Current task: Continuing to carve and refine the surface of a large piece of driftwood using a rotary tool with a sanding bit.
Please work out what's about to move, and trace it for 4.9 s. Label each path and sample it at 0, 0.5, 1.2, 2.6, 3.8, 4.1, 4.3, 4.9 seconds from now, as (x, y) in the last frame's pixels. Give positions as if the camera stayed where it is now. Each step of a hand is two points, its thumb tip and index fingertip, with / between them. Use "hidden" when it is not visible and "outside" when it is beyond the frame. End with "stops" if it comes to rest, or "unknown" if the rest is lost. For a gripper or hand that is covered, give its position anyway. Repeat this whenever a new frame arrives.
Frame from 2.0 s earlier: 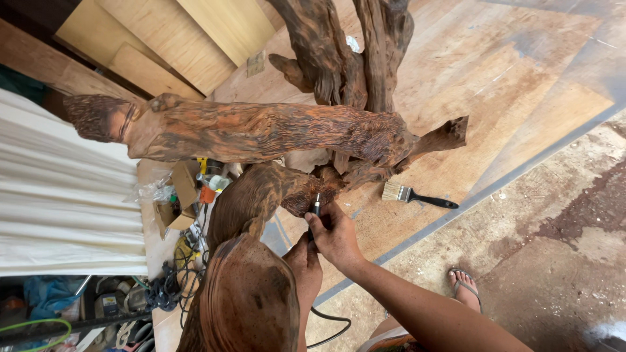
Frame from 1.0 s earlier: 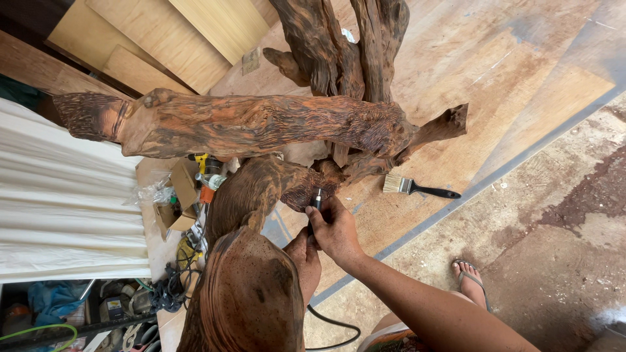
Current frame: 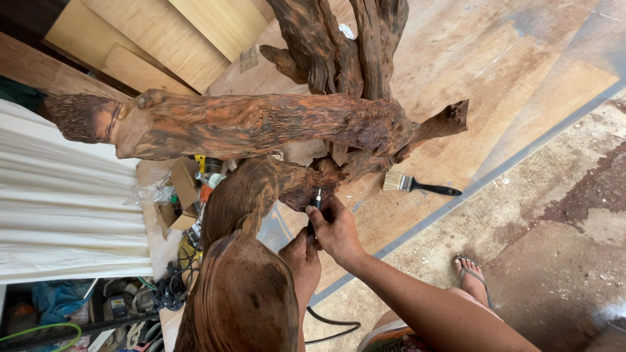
left hand: (311, 244)/(319, 232) (310, 243)/(320, 236) (310, 245)/(320, 237) (306, 242)/(318, 241) (306, 242)/(314, 246) stops

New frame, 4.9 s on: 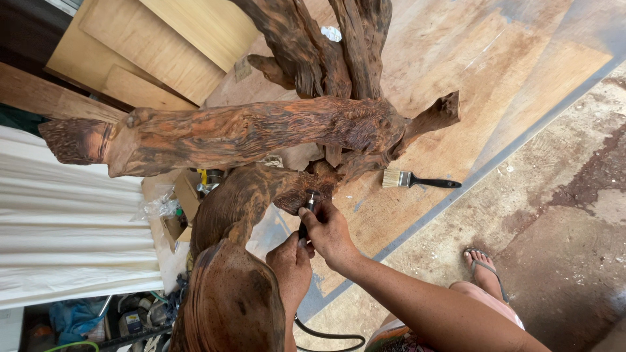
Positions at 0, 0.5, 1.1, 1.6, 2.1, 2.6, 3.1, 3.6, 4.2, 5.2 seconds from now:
rotary tool with flexible shaft: (309, 208) (310, 210) (311, 201) (349, 222) (342, 244) (288, 265) (247, 271) (243, 268) (261, 262) (235, 263)
left hand: (303, 247)/(312, 253) (304, 248)/(313, 253) (305, 245)/(315, 239) (346, 262)/(351, 268) (329, 338)/(334, 335) outside (216, 309)/(224, 308) (214, 287)/(216, 288) (219, 294)/(215, 286) (254, 303)/(261, 307)
right hand: (304, 214)/(313, 224) (305, 216)/(314, 226) (306, 209)/(312, 219) (342, 252)/(349, 270) (341, 277)/(342, 285) (286, 291)/(292, 295) (248, 288)/(256, 300) (244, 284)/(251, 292) (260, 279)/(264, 280) (238, 287)/(249, 283)

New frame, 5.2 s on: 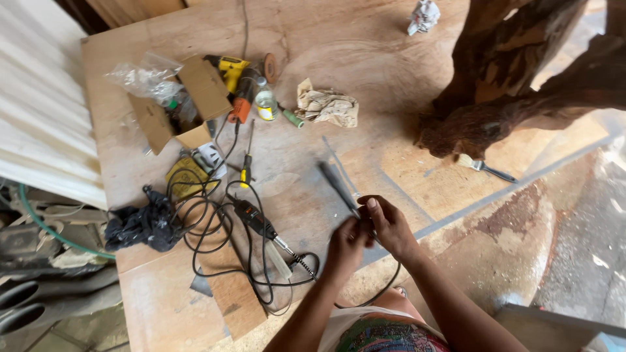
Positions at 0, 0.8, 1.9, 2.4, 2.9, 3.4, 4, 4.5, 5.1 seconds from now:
rotary tool with flexible shaft: (334, 180) (271, 173) (286, 196) stops
large branching driftwood: (514, 83) (514, 83) (514, 83) (514, 83) (534, 72) (541, 48) (507, 50) (536, 45) (566, 48)
left hand: (368, 228)/(372, 235) (319, 163)/(317, 166) (336, 197)/(333, 195) (494, 166)/(477, 143) (528, 156)/(496, 136) (502, 131)/(464, 103) (440, 69)/(407, 56) (432, 65)/(409, 48) (426, 71)/(403, 51)
right hand: (372, 202)/(360, 205) (409, 163)/(409, 164) (421, 242)/(417, 239) (500, 282)/(485, 275) (573, 273)/(551, 261) (617, 112)/outside (514, 95)/(540, 59) (513, 90)/(541, 60) (512, 94)/(539, 65)

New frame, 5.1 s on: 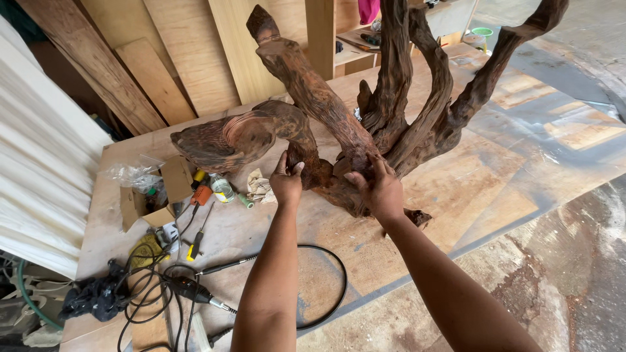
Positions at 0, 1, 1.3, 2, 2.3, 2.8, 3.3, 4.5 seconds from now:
large branching driftwood: (367, 147) (366, 157) (383, 162) stops
left hand: (304, 164)/(285, 151) (357, 152)/(339, 151) (359, 172)/(323, 165) outside outside outside outside (517, 331)/(509, 325)
right hand: (349, 178)/(368, 157) (388, 262)/(385, 256) (435, 256)/(429, 256) outside outside outside outside (515, 310)/(491, 308)

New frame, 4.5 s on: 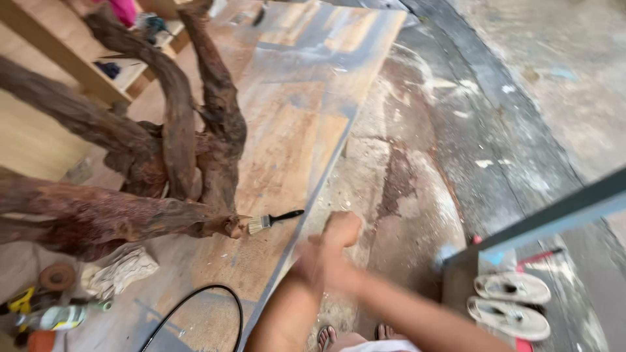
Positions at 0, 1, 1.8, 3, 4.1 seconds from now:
large branching driftwood: (166, 191) (166, 191) (164, 169) (150, 167) (150, 167)
black-handled paintbrush: (271, 220) (273, 219) (240, 152) (19, 203) outside
left hand: (367, 235)/(363, 233) (227, 209)/(228, 222) (240, 171)/(233, 185) (182, 291)/(193, 283) (176, 310)/(182, 302)
right hand: (319, 246)/(309, 253) (282, 224)/(281, 221) (262, 163)/(250, 157) (81, 212)/(56, 218) outside

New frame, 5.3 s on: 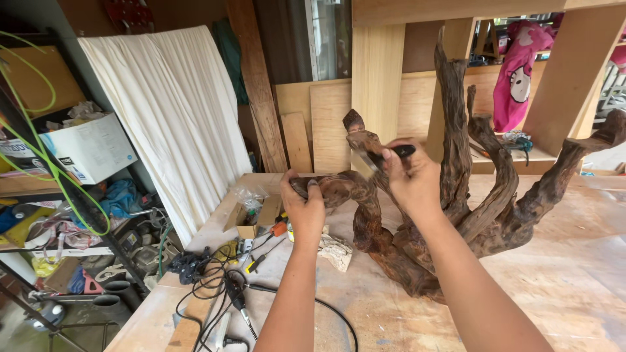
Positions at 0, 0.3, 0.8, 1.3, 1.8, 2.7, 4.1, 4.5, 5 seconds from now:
black-handled paintbrush: (379, 152) (393, 154) (408, 172) (422, 204) (428, 227) (356, 232) (372, 247) (377, 233) (395, 264)
left hand: (314, 188)/(294, 176) (303, 176)/(289, 160) (295, 144)/(284, 137) (294, 156)/(282, 146) (381, 298)/(383, 299) outside (349, 319)/(351, 322) (354, 326)/(355, 325) (349, 331)/(351, 333)
right hand: (385, 163)/(381, 159) (393, 151)/(392, 148) (405, 188)/(400, 185) (426, 218)/(423, 214) (435, 254)/(429, 249) (355, 251)/(353, 243) (365, 251)/(368, 256) (368, 254)/(373, 247) (388, 270)/(392, 281)

